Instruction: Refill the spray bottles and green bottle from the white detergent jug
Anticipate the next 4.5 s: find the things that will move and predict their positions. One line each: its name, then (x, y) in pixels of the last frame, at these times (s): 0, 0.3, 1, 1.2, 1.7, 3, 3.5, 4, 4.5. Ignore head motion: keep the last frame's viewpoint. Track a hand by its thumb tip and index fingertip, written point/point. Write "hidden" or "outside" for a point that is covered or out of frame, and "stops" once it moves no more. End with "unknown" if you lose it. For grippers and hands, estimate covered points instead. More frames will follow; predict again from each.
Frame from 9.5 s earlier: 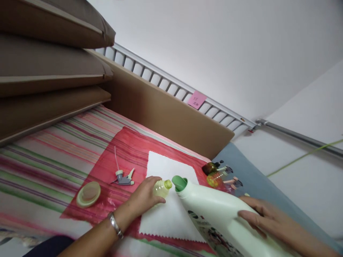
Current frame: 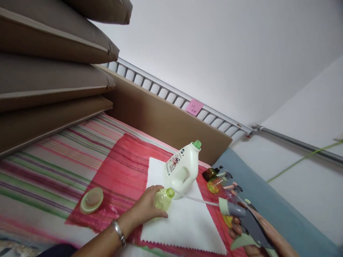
yellow translucent spray bottle: (163, 200) (164, 200) (164, 201) (163, 201) (161, 199) (156, 208) stops
gray and green spray head with tube: hidden (228, 210) (178, 190) (176, 190) (172, 189) stops
left hand: (167, 219)/(164, 189) (168, 221)/(165, 190) (168, 221)/(165, 191) (167, 222)/(164, 190) (173, 203)/(167, 188) (172, 202)/(168, 184) (173, 198)/(172, 191) (173, 201)/(172, 186) (172, 200)/(169, 183)

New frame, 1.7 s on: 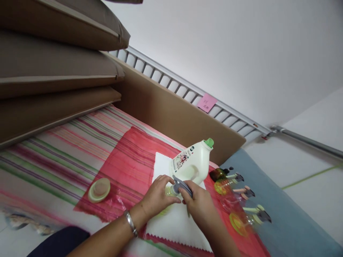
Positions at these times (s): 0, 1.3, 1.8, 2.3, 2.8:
yellow translucent spray bottle: (168, 196) (163, 204) stops

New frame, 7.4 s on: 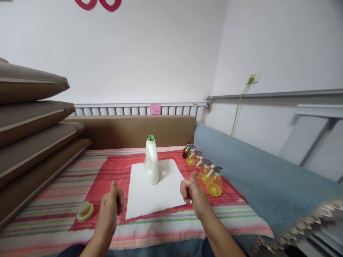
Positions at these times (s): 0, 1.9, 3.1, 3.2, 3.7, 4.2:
left hand: (116, 182)/(121, 203) (149, 181)/(154, 174) (150, 179)/(138, 164) (149, 178)/(138, 164) (151, 177)/(135, 164) (145, 184)/(134, 167)
right hand: (194, 172)/(185, 196) (186, 180)/(180, 187) (178, 177)/(184, 166) (178, 177)/(185, 165) (180, 179)/(192, 167) (182, 183)/(181, 167)

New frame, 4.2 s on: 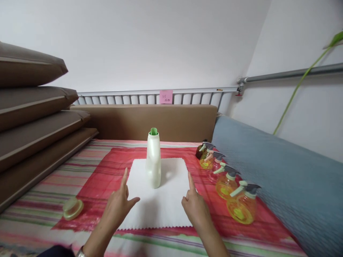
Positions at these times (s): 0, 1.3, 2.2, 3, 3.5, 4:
left hand: (137, 191)/(125, 167) (137, 193)/(129, 172) (130, 177)/(128, 176) (134, 173)/(131, 175) stops
right hand: (189, 197)/(190, 174) (179, 198)/(183, 181) (202, 204)/(203, 200) (200, 206)/(201, 210) (200, 208)/(201, 212) (198, 204)/(203, 212)

